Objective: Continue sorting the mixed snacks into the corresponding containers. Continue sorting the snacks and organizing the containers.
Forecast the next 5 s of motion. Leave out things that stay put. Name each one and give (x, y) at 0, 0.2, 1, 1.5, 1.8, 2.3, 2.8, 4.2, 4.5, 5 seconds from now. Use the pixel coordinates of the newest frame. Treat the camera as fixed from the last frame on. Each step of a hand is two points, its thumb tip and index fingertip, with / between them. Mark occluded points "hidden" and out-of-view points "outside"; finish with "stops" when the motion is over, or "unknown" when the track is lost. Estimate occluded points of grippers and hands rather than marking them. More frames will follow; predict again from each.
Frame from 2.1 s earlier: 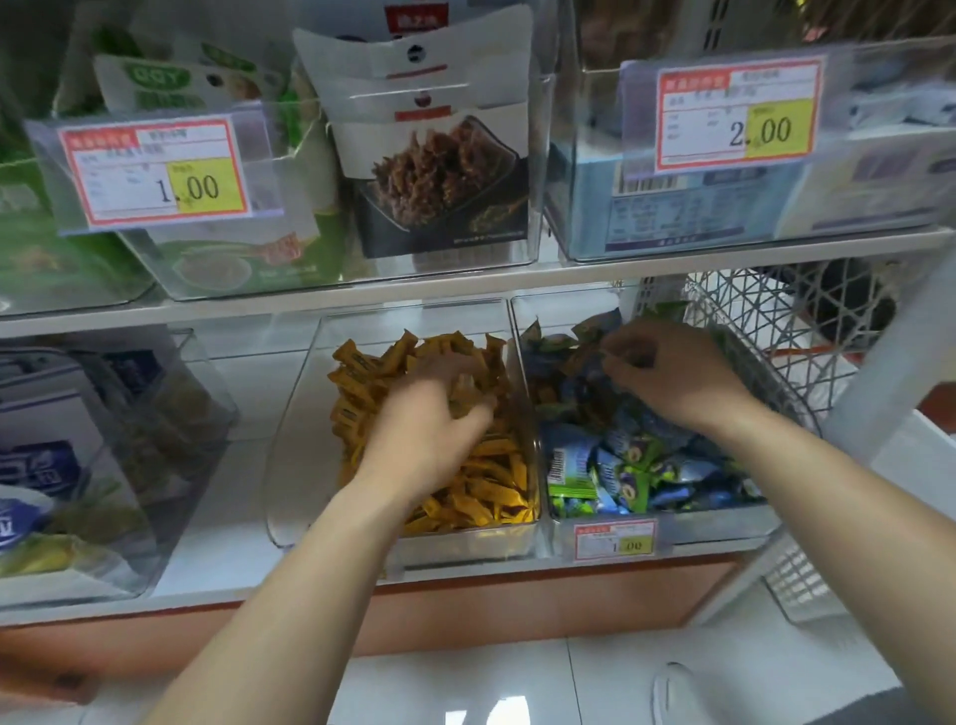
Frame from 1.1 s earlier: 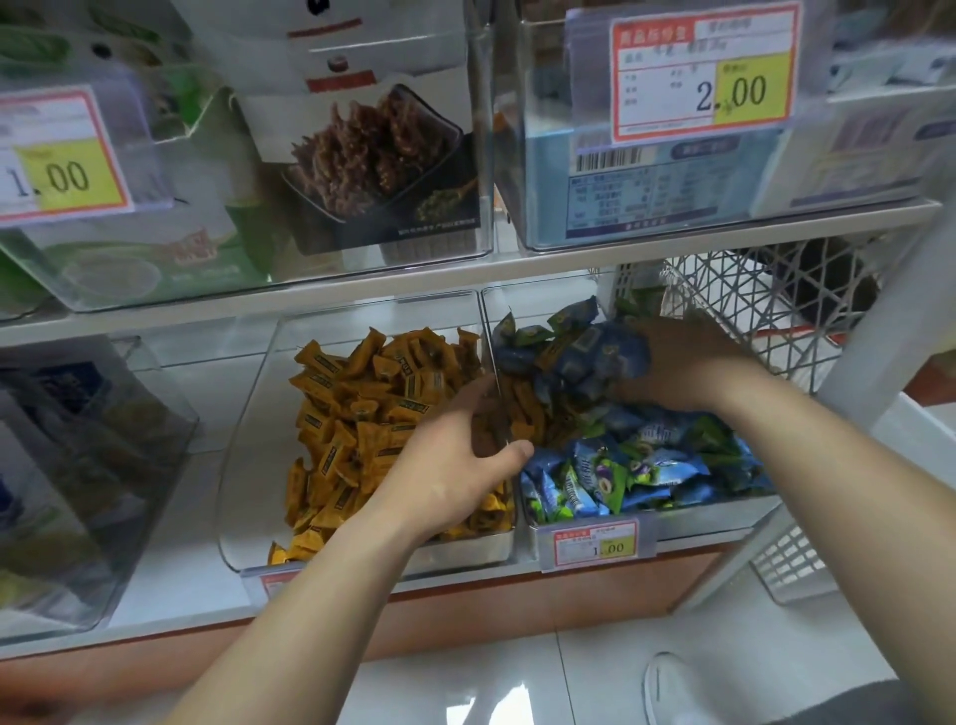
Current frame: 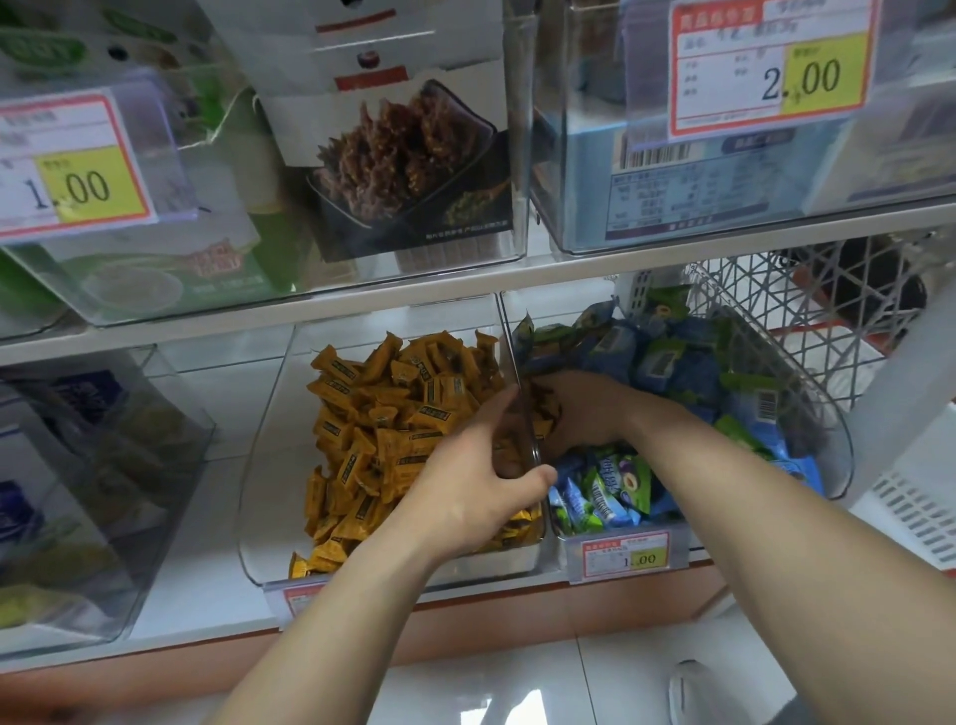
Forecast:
handful of yellow snack packets: (538, 411) (537, 413) (552, 399) (583, 394) (593, 370) (468, 353) (430, 384) hidden hidden hidden
yellow snack packet: hidden hidden hidden hidden hidden hidden hidden (520, 380) (482, 388) (478, 397)
left hand: (555, 467)/(520, 378) (558, 469)/(521, 377) (550, 470)/(521, 387) (607, 459)/(558, 369) (614, 428)/(564, 340) (491, 381)/(456, 319) (439, 417)/(411, 352) (532, 386)/(532, 358) (493, 392)/(488, 371) (491, 396)/(492, 379)
right hand: (534, 457)/(520, 396) (535, 465)/(513, 381) (541, 429)/(523, 385) (565, 417)/(545, 380) (587, 380)/(565, 357) (478, 341)/(460, 331) (489, 378)/(482, 324) (553, 357)/(552, 354) (558, 438)/(541, 414) (552, 464)/(528, 426)

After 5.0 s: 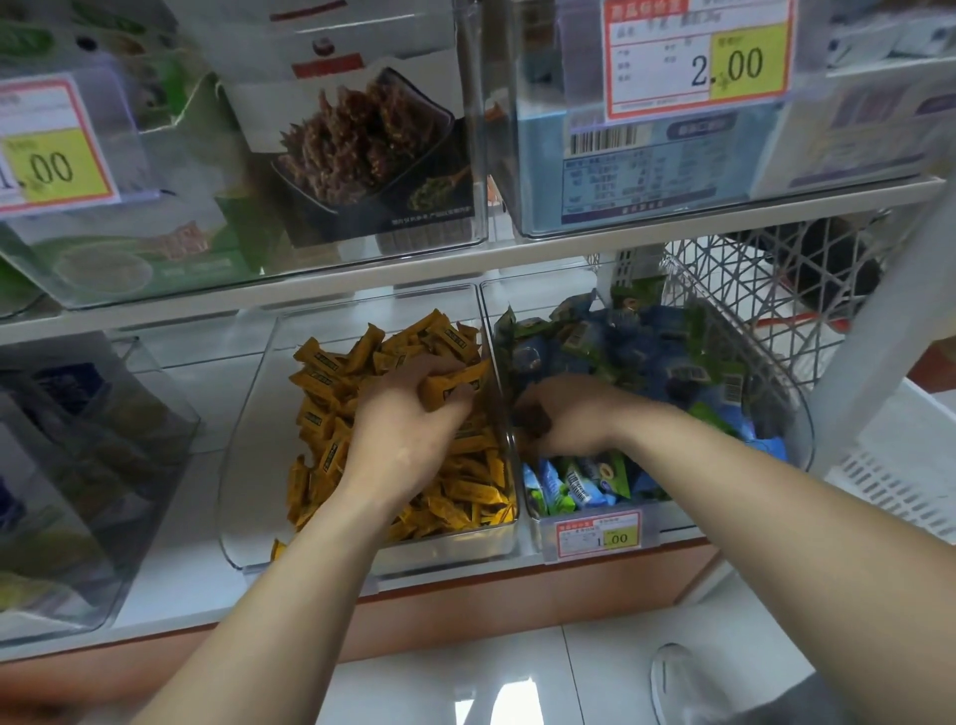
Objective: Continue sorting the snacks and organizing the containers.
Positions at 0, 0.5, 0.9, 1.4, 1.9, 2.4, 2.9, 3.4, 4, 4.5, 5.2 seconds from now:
yellow snack packet: (454, 383) (430, 393) (439, 381) (472, 330) (426, 377) hidden hidden hidden hidden hidden hidden
small bunch of yellow snack packets: hidden (530, 438) (547, 393) (497, 355) (436, 398) hidden hidden hidden hidden hidden hidden
yellow snack packet: hidden hidden hidden hidden hidden hidden hidden (519, 362) (439, 378) hidden hidden
left hand: (467, 382)/(467, 364) (441, 392)/(442, 371) (450, 382)/(445, 361) (483, 330)/(470, 313) (460, 393)/(430, 347) (540, 446)/(506, 380) (537, 442)/(503, 375) (535, 418)/(502, 364) (468, 388)/(441, 346) (536, 422)/(506, 377) (459, 386)/(436, 355)
right hand: (530, 450)/(507, 414) (544, 449)/(517, 431) (522, 400)/(524, 372) (489, 329)/(499, 329) (528, 322)/(524, 340) (522, 392)/(498, 373) (512, 399)/(503, 402) (525, 356)/(526, 362) (544, 337)/(529, 322) (532, 337)/(525, 337) (547, 322)/(526, 308)

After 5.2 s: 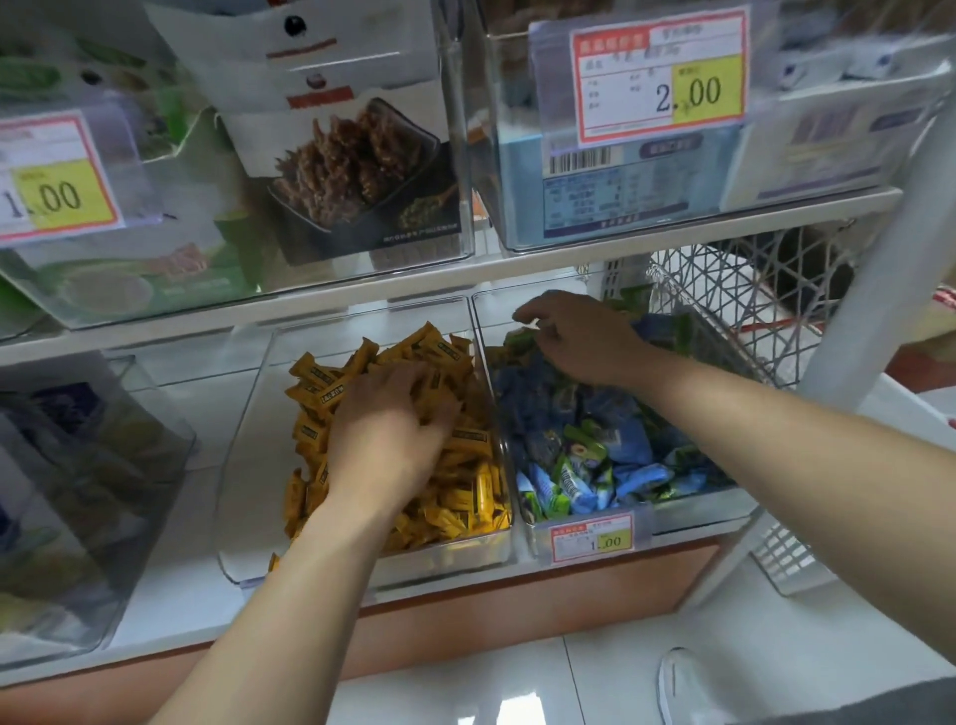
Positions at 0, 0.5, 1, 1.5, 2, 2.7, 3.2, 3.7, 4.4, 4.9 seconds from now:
yellow snack packet: hidden (503, 361) (503, 361) (502, 364) (498, 351) (522, 345) (493, 367) hidden hidden hidden
handful of blue and green snack packets: hidden hidden hidden hidden hidden hidden (634, 344) (611, 353) (616, 335) (614, 323)
left hand: (452, 396)/(429, 366) (530, 428)/(504, 378) (531, 429)/(502, 380) (529, 431)/(496, 375) (532, 432)/(498, 375) (517, 370)/(494, 328) (508, 374)/(494, 347) (583, 368)/(557, 344) (631, 326)/(566, 363) (630, 313)/(607, 327)
right hand: (537, 332)/(517, 319) (515, 347)/(547, 354) (520, 369)/(523, 366) (519, 372)/(514, 362) (511, 367)/(498, 381) (523, 368)/(504, 322) (625, 406)/(617, 368) (622, 379)/(669, 318) (606, 357)/(612, 362) (620, 336)/(612, 337)

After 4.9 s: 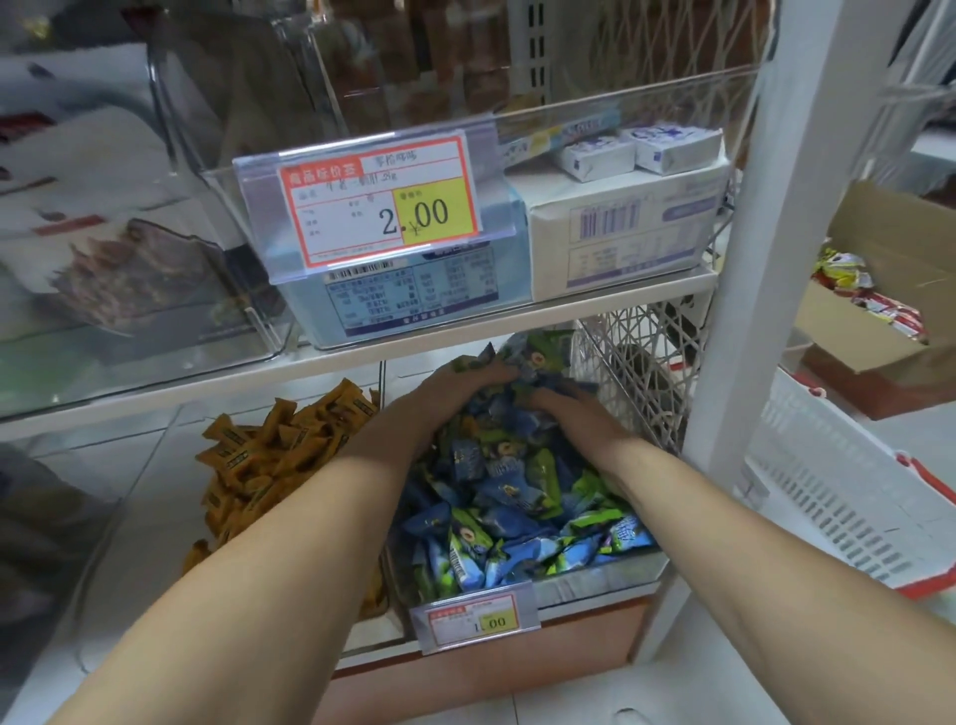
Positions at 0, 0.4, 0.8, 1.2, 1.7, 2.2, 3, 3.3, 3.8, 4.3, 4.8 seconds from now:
handful of blue and green snack packets: (515, 381) (515, 396) (498, 458) (477, 507) (477, 507) (477, 507) (477, 507) (477, 507) (477, 507) hidden hidden
handful of yellow snack packets: hidden hidden (463, 413) (463, 413) (512, 415) (513, 414) (514, 405) (508, 403) (507, 383) (460, 426) (236, 475)
left hand: (525, 373)/(515, 382) (522, 430)/(512, 390) (513, 483)/(501, 413) (477, 499)/(470, 451) (513, 408)/(507, 410) (495, 405)/(495, 391) (521, 411)/(510, 400) (512, 401)/(496, 395) (469, 353)/(468, 360) (441, 386)/(436, 383) (271, 426)/(253, 427)
right hand: (516, 397)/(526, 390) (509, 442)/(507, 398) (499, 458)/(485, 401) (480, 483)/(464, 438) (494, 499)/(480, 447) (504, 509)/(495, 441) (510, 427)/(512, 408) (504, 429)/(505, 430) (533, 372)/(534, 364) (507, 404)/(509, 382) (305, 461)/(306, 431)

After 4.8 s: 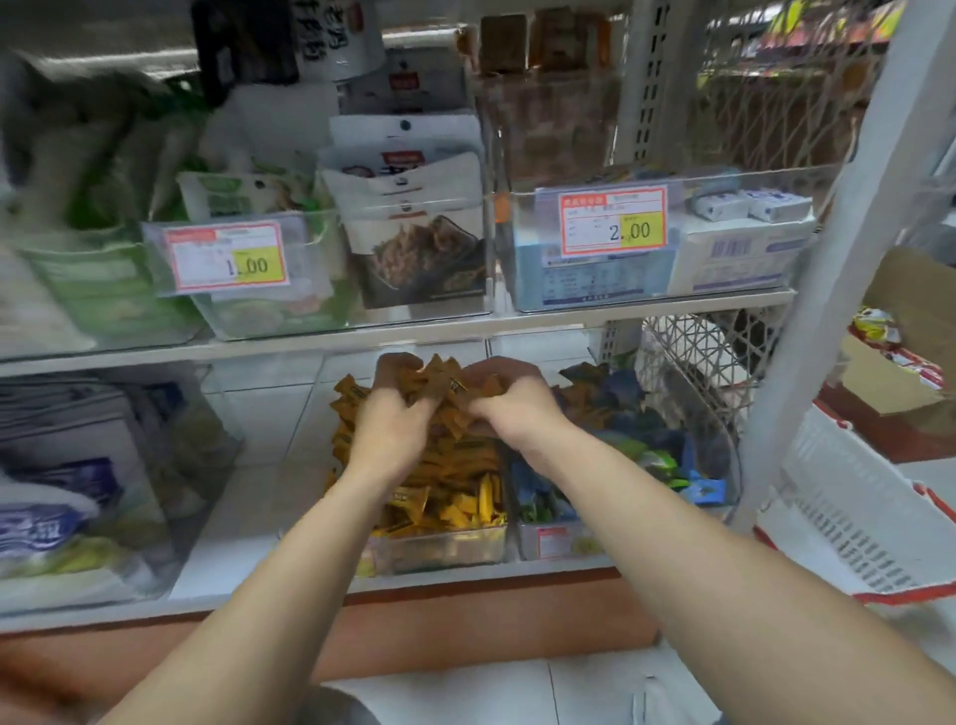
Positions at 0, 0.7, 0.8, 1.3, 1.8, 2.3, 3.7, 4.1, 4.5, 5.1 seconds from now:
small bunch of yellow snack packets: (580, 401) (580, 401) (580, 401) (570, 414) (584, 378) (542, 400) hidden hidden hidden hidden
yellow snack packet: hidden hidden hidden hidden hidden hidden hidden (569, 398) (556, 388) (511, 390)
left hand: (443, 371)/(424, 372) (503, 428)/(490, 408) (535, 443)/(517, 413) (584, 477)/(585, 450) (594, 465)/(582, 428) (565, 402)/(544, 351) (526, 434)/(513, 394) (525, 439)/(515, 401) (527, 441)/(516, 407) (509, 389)/(498, 366)
right hand: (458, 402)/(458, 381) (586, 369)/(581, 362) (579, 370)/(574, 366) (566, 426)/(564, 417) (579, 372)/(578, 368) (546, 379)/(539, 391) (567, 412)/(566, 401) (570, 413)/(558, 410) (558, 398)/(547, 383) (515, 387)/(510, 388)

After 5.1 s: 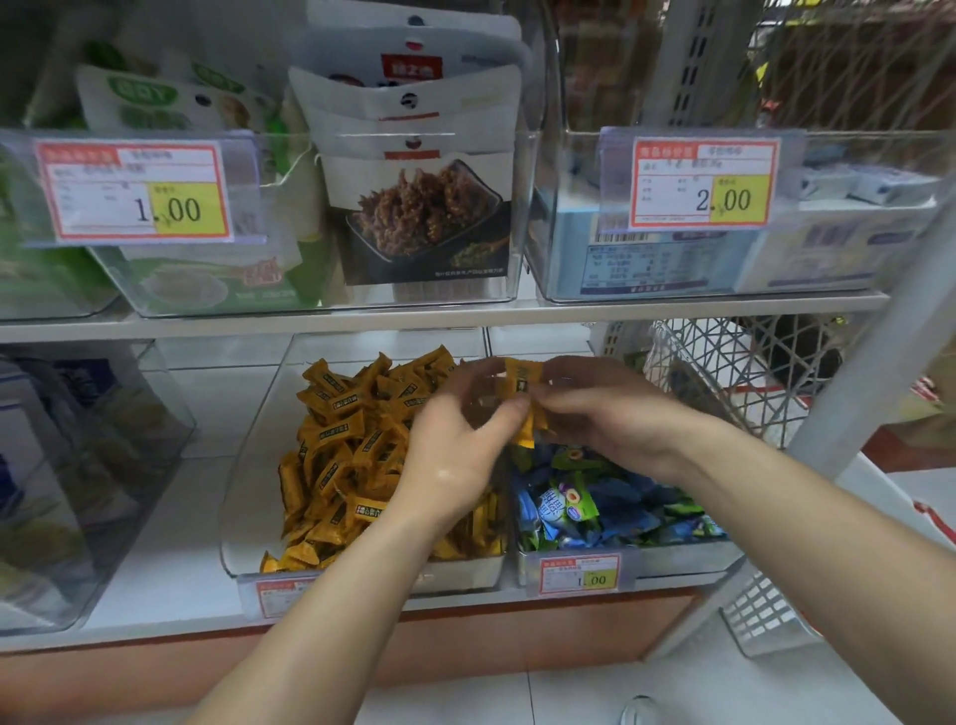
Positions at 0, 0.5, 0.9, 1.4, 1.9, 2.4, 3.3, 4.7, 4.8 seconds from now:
yellow snack packet: (521, 395) (433, 397) hidden hidden hidden hidden hidden hidden hidden
yellow snack packet: hidden hidden (555, 400) (506, 397) (506, 398) (513, 372) hidden hidden hidden
yellow snack packet: hidden hidden hidden hidden (577, 409) (537, 390) hidden hidden hidden
left hand: (520, 394)/(507, 365) (450, 396)/(433, 356) (516, 435)/(508, 408) (512, 403)/(506, 384) (511, 402)/(510, 388) (523, 382)/(514, 367) (606, 471)/(584, 396) (545, 415)/(541, 397) (546, 416)/(542, 399)
right hand: (528, 392)/(519, 391) (527, 425)/(540, 437) (542, 394)/(543, 398) (555, 367)/(563, 396) (567, 423)/(581, 423) (539, 386)/(557, 380) (586, 414)/(595, 420) (592, 380)/(597, 377) (600, 365)/(609, 367)

